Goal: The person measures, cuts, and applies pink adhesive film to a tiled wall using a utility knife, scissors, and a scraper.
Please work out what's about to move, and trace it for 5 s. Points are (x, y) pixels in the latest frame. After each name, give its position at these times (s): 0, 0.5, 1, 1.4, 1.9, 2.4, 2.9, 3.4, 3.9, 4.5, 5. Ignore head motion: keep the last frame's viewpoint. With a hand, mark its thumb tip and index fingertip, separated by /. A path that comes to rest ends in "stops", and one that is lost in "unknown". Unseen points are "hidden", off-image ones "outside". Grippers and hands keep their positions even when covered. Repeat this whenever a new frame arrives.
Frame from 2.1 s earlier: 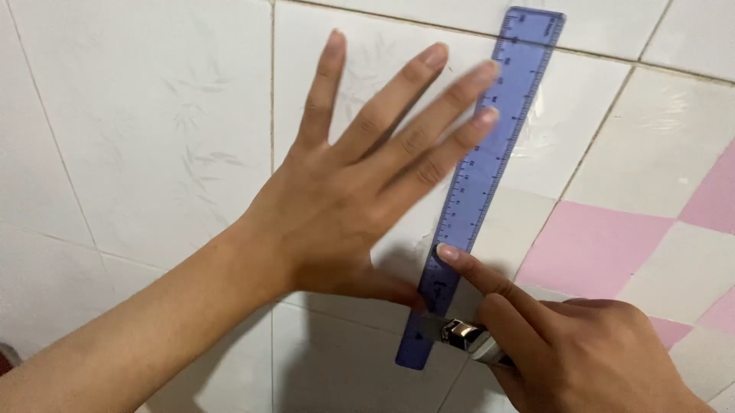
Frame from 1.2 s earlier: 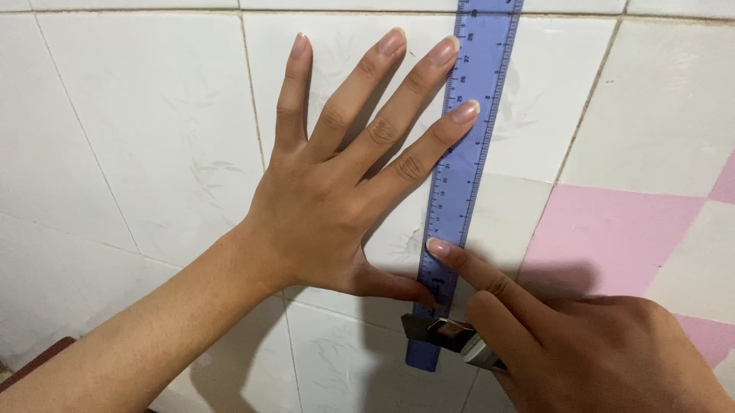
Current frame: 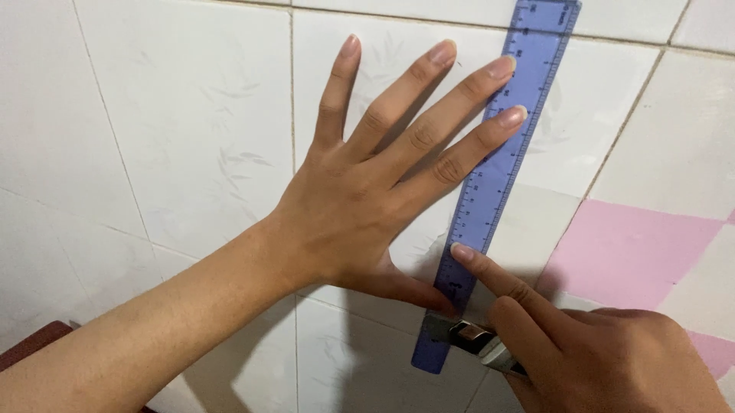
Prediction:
blue transparent ruler: (487, 188) (492, 198) (487, 197) (490, 207) (489, 215) (487, 207) (479, 202) (486, 213) (487, 213) (488, 218) (497, 226)
metal utility knife with teal end: (494, 351) (496, 345) (482, 371) (474, 372) (465, 363) (454, 369) (454, 401) outside (461, 380) outside outside
left hand: (491, 329)/(515, 125) (499, 292)/(520, 119) (485, 291)/(520, 106) (492, 297)/(525, 111) (491, 294)/(526, 120) (485, 274)/(527, 107) (498, 288)/(522, 100) (485, 316)/(525, 109) (483, 263)/(523, 118) (499, 346)/(528, 106) (497, 324)/(539, 125)
right hand: (519, 341)/(496, 303) (530, 348)/(504, 310) (507, 289)/(455, 326) (503, 279)/(452, 328) (487, 255)/(437, 319) (472, 263)/(418, 323) (471, 279)/(434, 356) (505, 311)/(459, 365) (480, 254)/(427, 325) outside (513, 302)/(451, 361)

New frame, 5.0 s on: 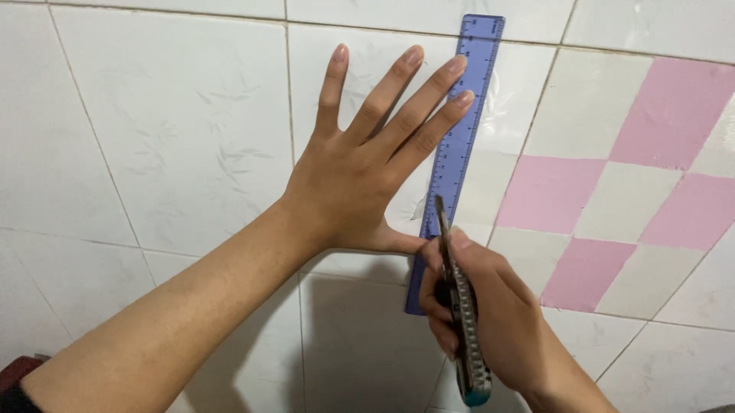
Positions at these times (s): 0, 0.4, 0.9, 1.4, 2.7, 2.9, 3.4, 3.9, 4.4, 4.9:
metal utility knife with teal end: (462, 310) (457, 289) (444, 287) (437, 308) (518, 256) (472, 255) (467, 260) (465, 265) (462, 267) (458, 266)
left hand: (458, 247)/(470, 97) (444, 223)/(468, 102) (440, 206)/(473, 96) (468, 229)/(476, 89) (474, 248)/(478, 89) (463, 244)/(470, 96) (436, 220)/(428, 181) (423, 200)/(431, 200) (415, 194)/(414, 205) (419, 201)/(407, 208)
right hand: (467, 224)/(430, 275) (457, 209)/(423, 255) (454, 211)/(415, 243) (449, 229)/(417, 267) (478, 253)/(473, 260) (460, 271)/(450, 190) (463, 276)/(453, 198) (461, 282)/(447, 199) (462, 287)/(442, 201) (460, 285)/(438, 200)

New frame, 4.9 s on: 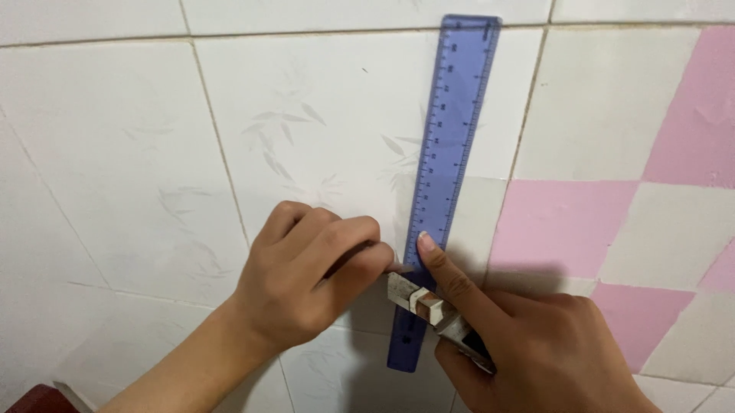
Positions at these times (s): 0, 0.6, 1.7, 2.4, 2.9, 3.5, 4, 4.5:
blue transparent ruler: (438, 197) (450, 207) (457, 179) (455, 190) (444, 199) (444, 203) (435, 205) (422, 207)
metal utility knife with teal end: (452, 324) (458, 322) (462, 309) (459, 313) (454, 318) (456, 324) (453, 327) (445, 332)
left hand: (394, 249)/(378, 261) (374, 252)/(367, 261) (364, 254)/(355, 256) (367, 245)/(381, 206) (370, 250)/(396, 213) (379, 261)/(401, 218) (383, 259)/(397, 221) (382, 259)/(398, 230)
right hand: (458, 343)/(428, 240) (467, 349)/(430, 251) (467, 332)/(445, 228) (457, 339)/(440, 237) (461, 338)/(431, 243) (462, 349)/(431, 245) (454, 350)/(426, 247) (449, 358)/(422, 248)

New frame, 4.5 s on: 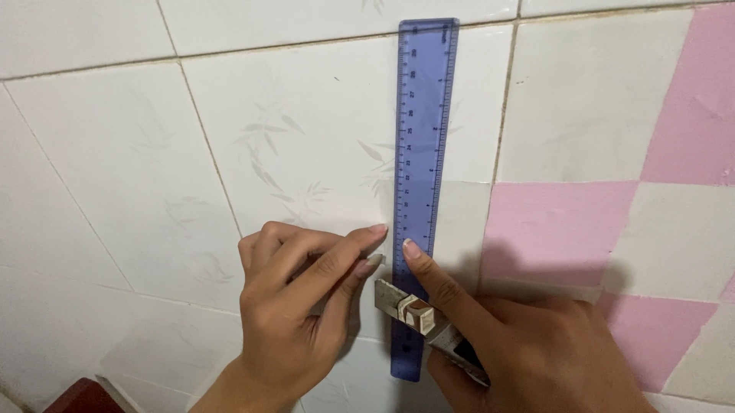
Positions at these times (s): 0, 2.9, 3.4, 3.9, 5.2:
blue transparent ruler: (416, 206) outside outside outside outside
metal utility knife with teal end: (442, 333) outside outside outside outside
right hand: (450, 360)/(415, 248) outside/(467, 412) outside outside outside

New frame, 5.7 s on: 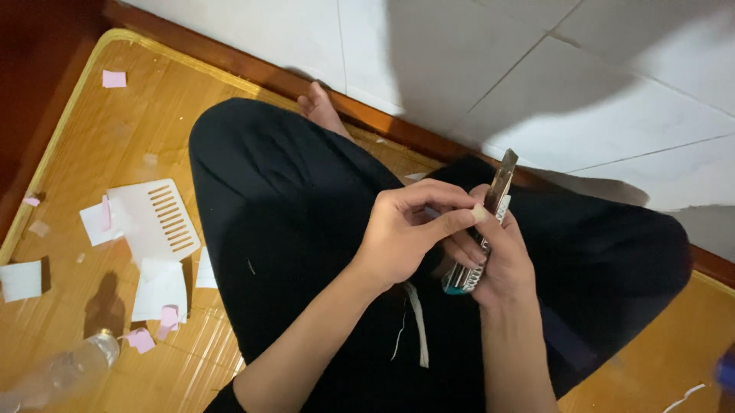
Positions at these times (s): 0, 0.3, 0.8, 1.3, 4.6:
metal utility knife with teal end: (487, 227) (474, 234) (481, 228) (495, 228) hidden
right hand: (479, 206)/(475, 202) (483, 200)/(467, 212) (480, 193)/(474, 213) (488, 197)/(471, 223) unknown

